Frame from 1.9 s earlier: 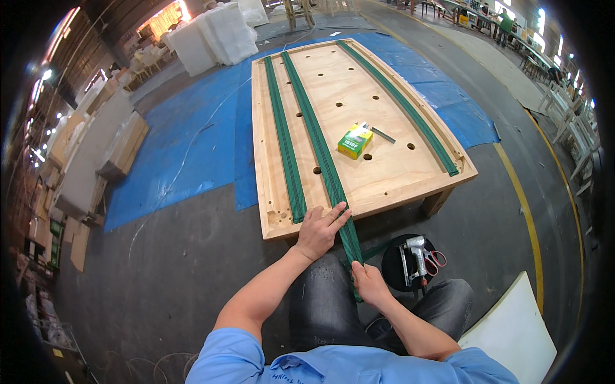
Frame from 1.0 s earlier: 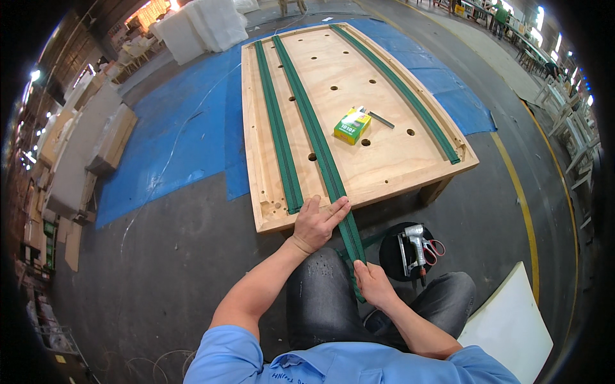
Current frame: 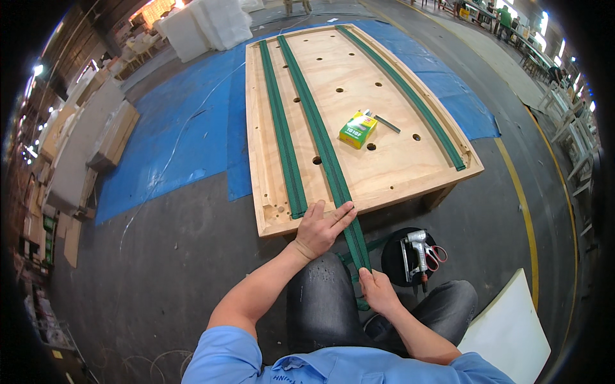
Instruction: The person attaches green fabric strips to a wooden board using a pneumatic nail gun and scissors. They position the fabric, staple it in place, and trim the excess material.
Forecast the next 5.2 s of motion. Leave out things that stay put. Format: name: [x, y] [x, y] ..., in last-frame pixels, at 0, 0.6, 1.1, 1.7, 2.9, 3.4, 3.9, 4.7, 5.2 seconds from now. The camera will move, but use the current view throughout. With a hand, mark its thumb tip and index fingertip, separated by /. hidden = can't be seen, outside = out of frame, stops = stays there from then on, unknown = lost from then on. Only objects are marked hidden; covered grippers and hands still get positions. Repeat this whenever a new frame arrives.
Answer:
long green webbing strap: [356, 244] [357, 242] [355, 227] [343, 218] [343, 218] [340, 220] [340, 221] [341, 224] [338, 227]
left hand: [340, 221]/[355, 209] [339, 221]/[356, 210] [355, 239]/[352, 235] [352, 220]/[359, 228] [355, 220]/[347, 212] [353, 220]/[344, 213] [353, 221]/[344, 216] [353, 225]/[343, 218] [351, 227]/[343, 219]
right hand: [361, 269]/[362, 287] [361, 267]/[362, 283] [355, 254]/[357, 261] [342, 242]/[342, 249] [368, 193]/[371, 191] [367, 202]/[369, 199] [378, 204]/[382, 193] [423, 251]/[428, 249] [412, 252]/[421, 243]

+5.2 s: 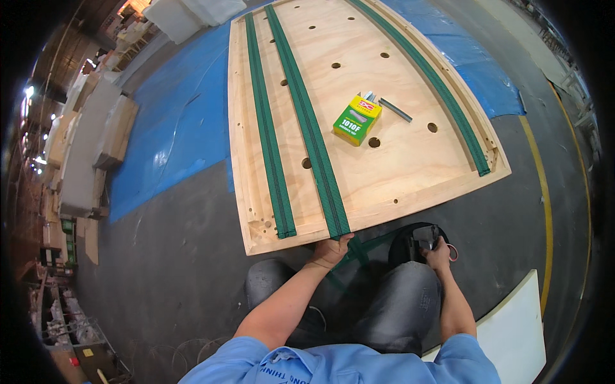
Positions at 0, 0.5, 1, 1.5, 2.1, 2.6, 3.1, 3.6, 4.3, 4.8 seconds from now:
long green webbing strap: [338, 228] [352, 230] [368, 231] [374, 232] [377, 230] [369, 222] [327, 251] [323, 223] [324, 226] [319, 224]
gray pneumatic staple gun: [426, 241] [460, 248] [344, 240] [332, 239] [326, 243] [320, 250] [349, 275] [331, 250] [326, 244] [328, 250]
left hand: [352, 230]/[345, 218] [361, 234]/[356, 213] [339, 205]/[363, 202] [352, 211]/[366, 206] [359, 216]/[364, 205] [367, 232]/[369, 209] [336, 231]/[347, 239] [329, 187]/[343, 196] [334, 188]/[348, 194] [329, 186]/[343, 193]
right hand: [423, 249]/[433, 238] [454, 254]/[463, 227] [357, 251]/[367, 239] [348, 251]/[361, 229] [343, 252]/[359, 234] [342, 254]/[358, 238] [368, 263]/[384, 254] [348, 237]/[363, 230] [340, 237]/[355, 225] [345, 242]/[359, 234]

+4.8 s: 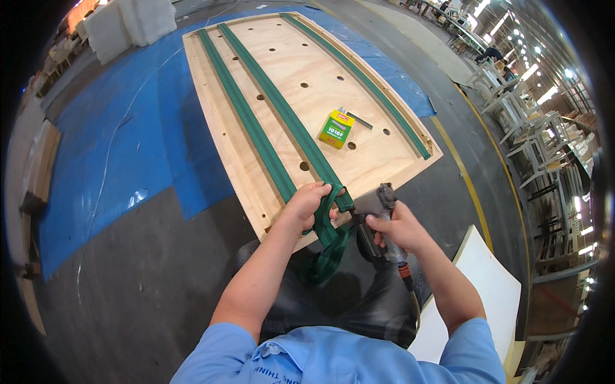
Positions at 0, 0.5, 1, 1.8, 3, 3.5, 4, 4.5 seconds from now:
long green webbing strap: [324, 219] [342, 205] [340, 199] [334, 200] [347, 210] [335, 211] [338, 203] [338, 206]
gray pneumatic staple gun: [379, 215] [437, 221] [386, 228] stops
red-handled scissors: hidden [401, 227] [401, 227] [422, 217] [370, 196] [426, 236] [404, 215] [413, 142]
left hand: [329, 183]/[339, 187] [338, 199]/[338, 206] [342, 200]/[338, 199] [329, 194]/[327, 200] [346, 178]/[350, 184] [334, 189]/[329, 183] [337, 195]/[334, 192] [336, 198]/[333, 198]
right hand: [366, 219]/[370, 212] [426, 216]/[427, 217] [383, 233]/[390, 231] [417, 223]/[420, 214] [369, 205]/[365, 188] [420, 236]/[426, 228] [402, 225]/[404, 215] [411, 151]/[413, 142]

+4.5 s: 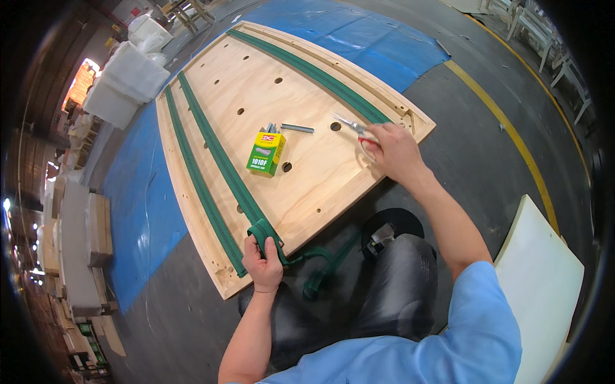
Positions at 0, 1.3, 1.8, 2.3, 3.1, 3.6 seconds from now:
long green webbing strap: [274, 245] [284, 253] [98, 332] [67, 343] [64, 96] [95, 83]
gray pneumatic staple gun: [381, 237] [409, 265] outside outside outside [160, 4]
red-handled scissors: [361, 134] [385, 107] [385, 107] [385, 107] [385, 107] hidden
left hand: [269, 238]/[267, 238] [271, 234]/[272, 231] [104, 377]/[107, 362] [70, 355]/[73, 351] [65, 87]/[88, 57] [109, 58]/[110, 62]
right hand: [375, 142]/[375, 127] [406, 271]/[417, 253] [448, 378]/[461, 358] outside/[433, 377] [351, 378]/[400, 371] [205, 22]/outside

